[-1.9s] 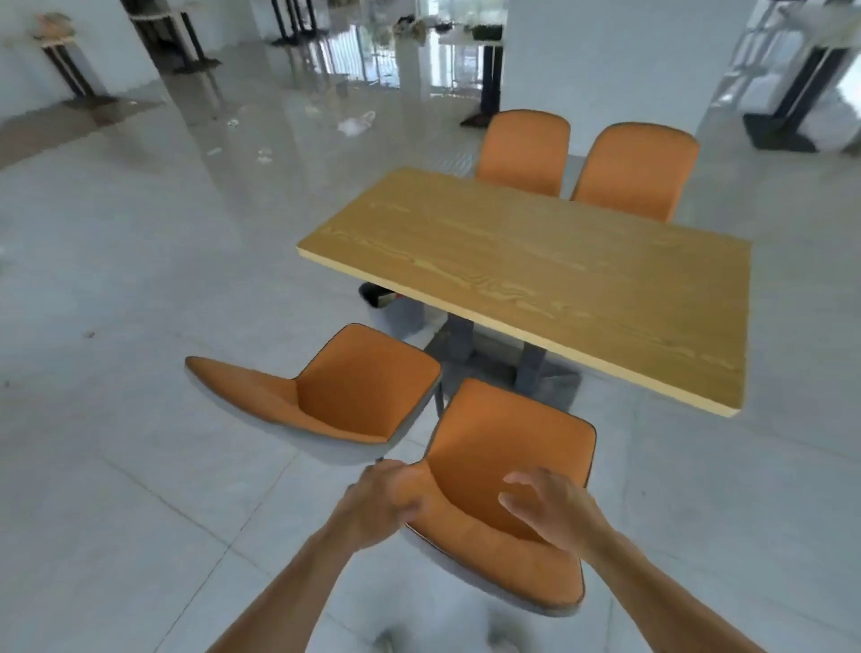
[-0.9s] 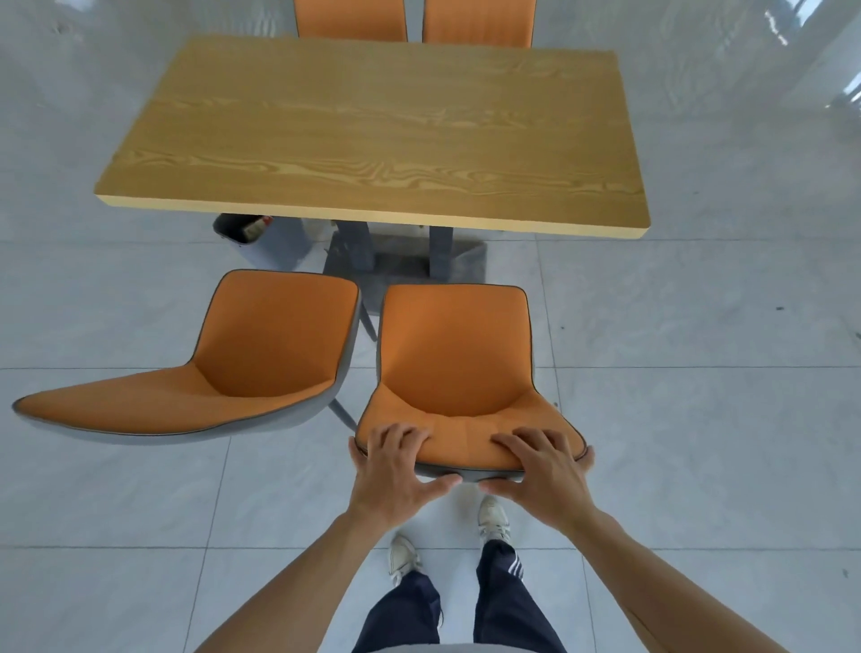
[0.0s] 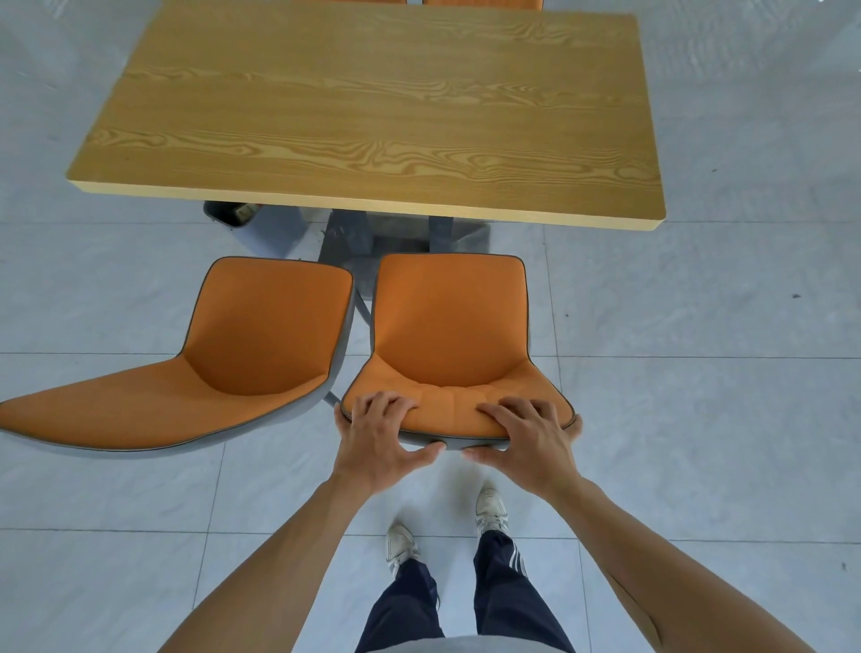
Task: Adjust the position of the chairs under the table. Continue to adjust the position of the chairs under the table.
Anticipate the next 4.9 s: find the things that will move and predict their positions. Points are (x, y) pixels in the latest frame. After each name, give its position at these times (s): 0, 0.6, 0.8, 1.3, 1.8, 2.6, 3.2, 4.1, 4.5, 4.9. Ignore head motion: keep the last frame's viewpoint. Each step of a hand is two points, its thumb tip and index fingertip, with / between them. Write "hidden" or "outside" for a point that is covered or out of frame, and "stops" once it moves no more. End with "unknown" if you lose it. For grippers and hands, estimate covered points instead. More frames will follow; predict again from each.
orange chair: (452, 350) (450, 328) (450, 329) (451, 327) (438, 326) stops
orange chair: (235, 358) (235, 358) (235, 358) (235, 358) (235, 358) (235, 358) (235, 358) (208, 355) (202, 354) (205, 345)
left hand: (441, 443)/(417, 406) (438, 412)/(414, 380) (438, 412)/(413, 380) (437, 410)/(402, 373) (331, 463)/(301, 432) outside outside (24, 442)/(72, 402) (36, 441)/(74, 404) (58, 426)/(93, 391)
right hand: (463, 450)/(480, 406) (458, 416)/(477, 380) (459, 417)/(476, 381) (465, 417)/(479, 385) (374, 436)/(377, 400) outside (49, 442)/(89, 407) (59, 458)/(146, 413) (65, 453)/(153, 412) (89, 435)/(171, 398)

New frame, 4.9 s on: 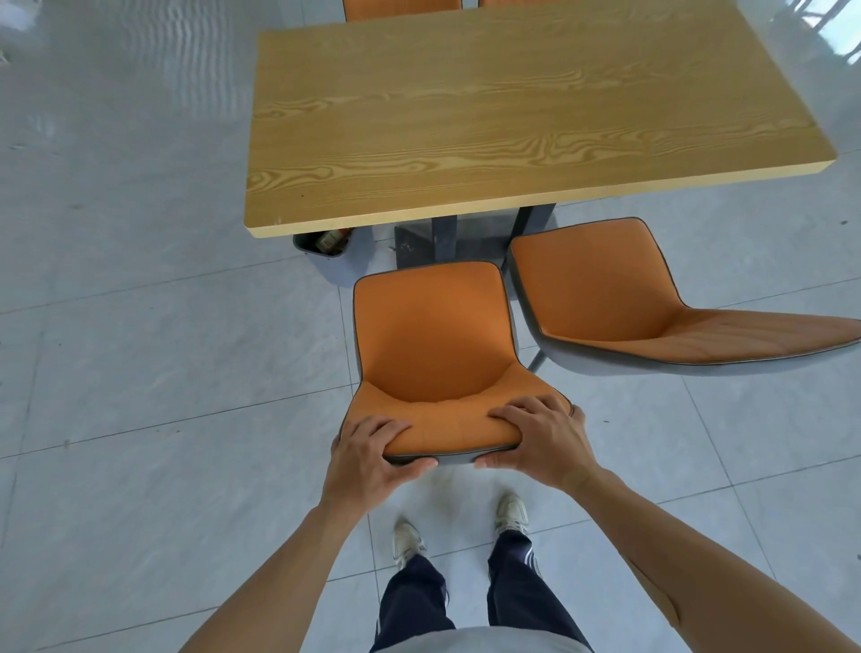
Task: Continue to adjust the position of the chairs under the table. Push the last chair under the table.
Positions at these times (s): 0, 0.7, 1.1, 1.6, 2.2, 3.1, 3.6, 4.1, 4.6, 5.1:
orange chair: (439, 364) (449, 334) (449, 330) (450, 336) (456, 336) (455, 334) (439, 318) stops
left hand: (434, 460)/(407, 425) (455, 411)/(428, 387) (455, 403)/(429, 379) (465, 413)/(436, 397) (467, 417)/(439, 400) (468, 416)/(440, 400) (360, 414)/(346, 401) outside outside outside
right hand: (475, 460)/(490, 413) (496, 411)/(505, 372) (497, 405)/(504, 366) (508, 411)/(519, 384) (515, 416)/(531, 396) (531, 402)/(535, 389) (418, 389)/(422, 364) (53, 396)/(71, 362) outside outside

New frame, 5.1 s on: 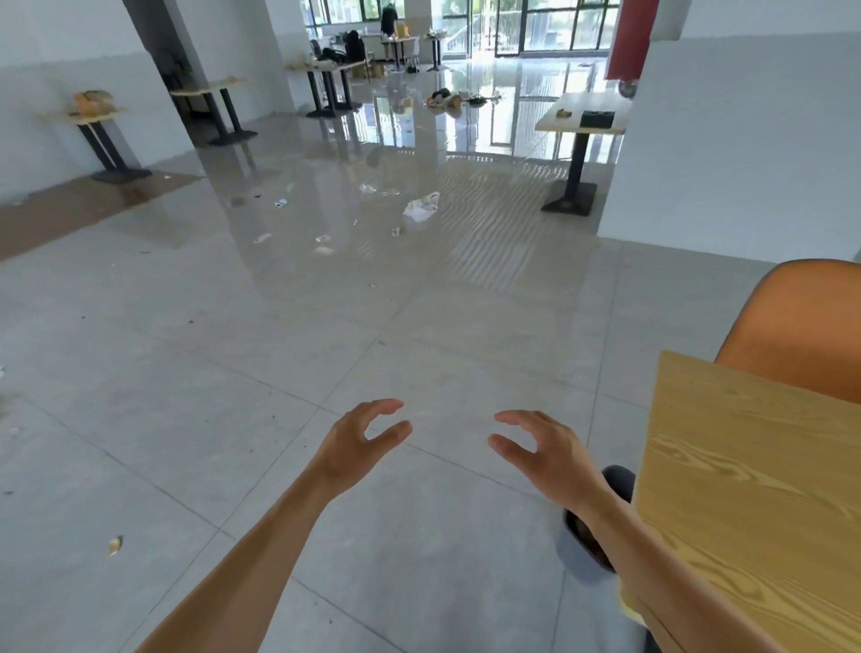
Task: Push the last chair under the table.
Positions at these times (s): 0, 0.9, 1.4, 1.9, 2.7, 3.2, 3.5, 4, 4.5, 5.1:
orange chair: (800, 327) (800, 327) (800, 327) (800, 327) (800, 327) (800, 327) (800, 327) (835, 346) (827, 357) (818, 364)
left hand: (409, 424)/(406, 405) (492, 261)/(493, 264) (561, 221)/(559, 226) (607, 192)/(606, 206) (729, 195)/(733, 204) (860, 210)/outside outside outside outside outside
right hand: (494, 436)/(495, 416) (534, 269)/(540, 270) (593, 228)/(596, 233) (635, 204)/(640, 211) (753, 207)/(762, 217) outside outside (852, 261)/(838, 283) (846, 255)/(818, 285) (852, 253)/(821, 285)

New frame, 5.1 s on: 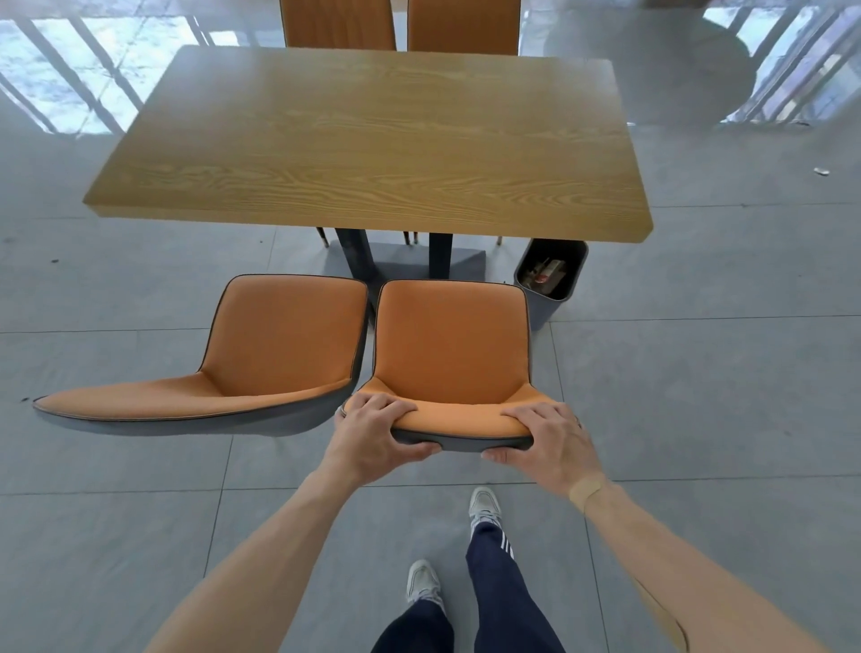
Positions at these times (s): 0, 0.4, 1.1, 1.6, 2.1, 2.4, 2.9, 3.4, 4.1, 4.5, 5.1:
orange chair: (453, 364) (454, 347) (455, 334) stops
left hand: (434, 444)/(413, 406) (431, 414)/(415, 379) (434, 389)/(417, 361) (412, 386)/(391, 358) (118, 467)/(111, 426) outside (8, 434)/(20, 403) (64, 403)/(89, 378) (78, 425)/(113, 391) (80, 425)/(115, 388) (84, 417)/(118, 385)
right hand: (484, 448)/(500, 409) (481, 417)/(498, 385) (483, 396)/(499, 365) (455, 381)/(472, 363) (173, 445)/(204, 406) (64, 471)/(97, 430) (103, 405)/(134, 376) (147, 391)/(185, 370) (142, 424)/(194, 394) (122, 429)/(197, 395) (128, 421)/(201, 389)

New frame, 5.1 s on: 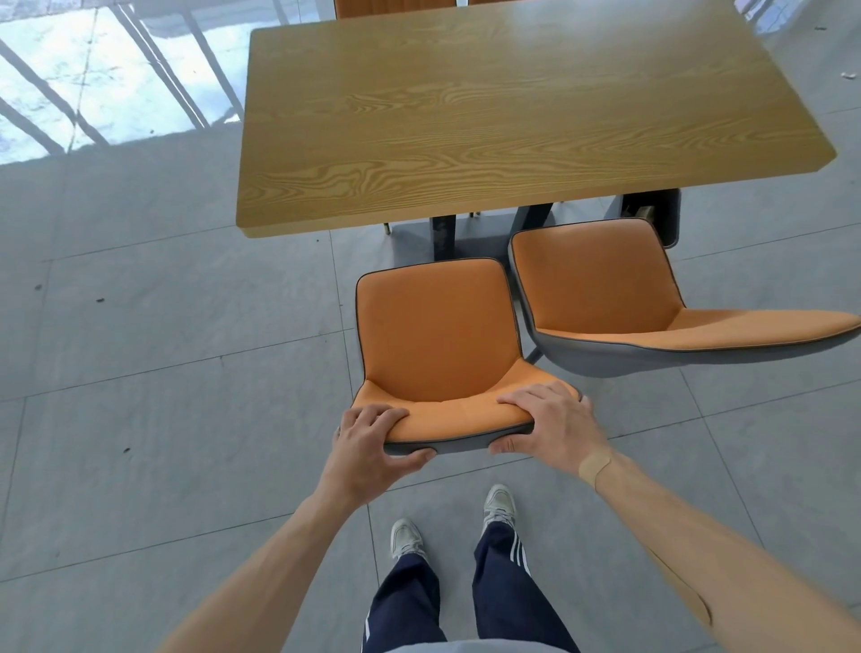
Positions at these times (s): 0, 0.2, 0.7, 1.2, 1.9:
orange chair: (441, 355) (443, 353) (443, 340) (445, 325) (448, 328)
left hand: (431, 450)/(405, 412) (430, 446)/(405, 409) (434, 423)/(410, 390) (435, 401)/(413, 371) (453, 405)/(426, 378)
right hand: (486, 444)/(497, 398) (487, 439)/(497, 394) (491, 415)/(499, 374) (491, 391)/(502, 358) (510, 394)/(515, 359)

